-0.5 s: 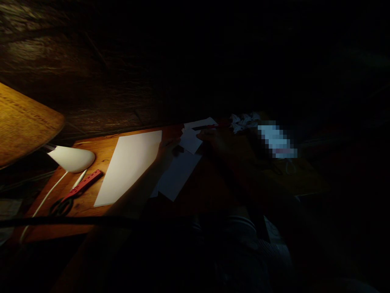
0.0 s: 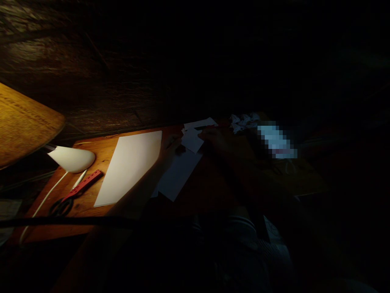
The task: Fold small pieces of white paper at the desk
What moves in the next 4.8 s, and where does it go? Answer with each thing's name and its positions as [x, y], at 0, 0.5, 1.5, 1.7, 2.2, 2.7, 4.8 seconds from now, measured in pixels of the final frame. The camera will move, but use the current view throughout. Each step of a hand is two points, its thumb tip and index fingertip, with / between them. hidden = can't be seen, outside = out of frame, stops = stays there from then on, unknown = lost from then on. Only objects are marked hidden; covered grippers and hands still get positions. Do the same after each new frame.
small white paper strip with creases: [192, 141] [192, 143] [184, 140] [190, 146] [190, 152] [187, 148] [186, 145]
left hand: [183, 139]/[180, 141] [195, 156]/[189, 135] [179, 137]/[179, 136] [186, 142]/[184, 140] [187, 141]/[185, 142] [186, 142]/[183, 140] [184, 139]/[184, 137]
right hand: [197, 135]/[205, 139] [191, 138]/[204, 142] [188, 152]/[191, 149] [187, 147]/[193, 147] [187, 152]/[191, 147] [191, 146]/[192, 145] [192, 140]/[191, 136]

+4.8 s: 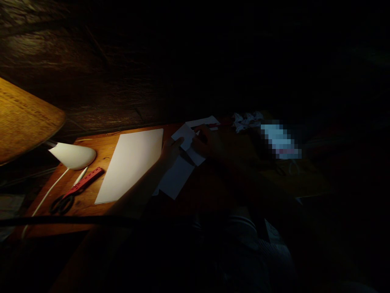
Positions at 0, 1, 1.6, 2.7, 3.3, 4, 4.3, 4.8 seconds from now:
left hand: [185, 137]/[185, 136] [180, 132]/[184, 135] [179, 131]/[182, 137] [178, 132]/[184, 134] [178, 129]/[186, 133] [182, 134]/[184, 134] [181, 132]/[185, 135] [174, 128]/[181, 135]
right hand: [194, 139]/[193, 134] [193, 139]/[190, 135] [193, 143]/[186, 141] [196, 143]/[197, 141] [196, 142]/[197, 140] [195, 140]/[197, 139] [195, 141]/[198, 140] [196, 139]/[196, 137]

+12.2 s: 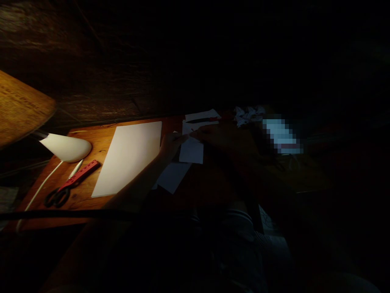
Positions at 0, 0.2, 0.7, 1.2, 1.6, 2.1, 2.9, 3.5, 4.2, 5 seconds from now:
small white paper strip with creases: [192, 144] [191, 143] [191, 143] [191, 143] [190, 142] [191, 143] [192, 153] [190, 153] stops
right hand: [190, 133]/[198, 139] [189, 134]/[199, 140] [190, 135]/[199, 139] [190, 136]/[198, 139] [191, 136]/[199, 140] [190, 138]/[195, 142] [189, 148]/[198, 148] [188, 151]/[195, 150] stops

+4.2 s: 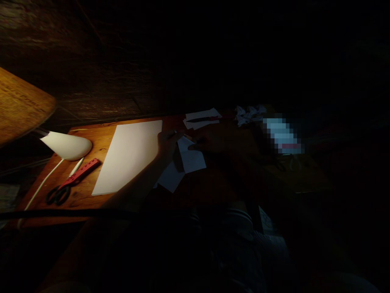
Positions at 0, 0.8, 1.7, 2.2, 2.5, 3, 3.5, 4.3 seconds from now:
left hand: [184, 131]/[179, 141] [175, 120]/[183, 133] [190, 136]/[186, 140] [190, 137]/[187, 140] [191, 137]/[186, 140] [191, 137]/[186, 139] stops
right hand: [188, 150]/[196, 150] [188, 151]/[197, 151] [188, 146]/[198, 146] [188, 148]/[199, 147] [188, 147]/[198, 147] [190, 142]/[196, 144] stops

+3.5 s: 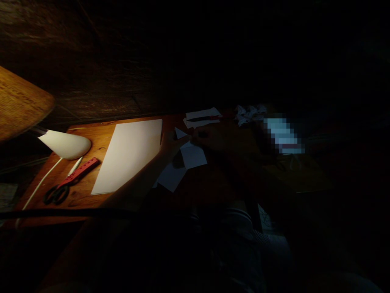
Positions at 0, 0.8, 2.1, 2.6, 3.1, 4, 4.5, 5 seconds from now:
left hand: [192, 137]/[185, 137] [191, 135]/[185, 136] [179, 125]/[173, 133] [189, 139]/[186, 137] [190, 139]/[187, 141] [187, 136]/[185, 138] [190, 138]/[188, 138] [182, 133]/[181, 134]

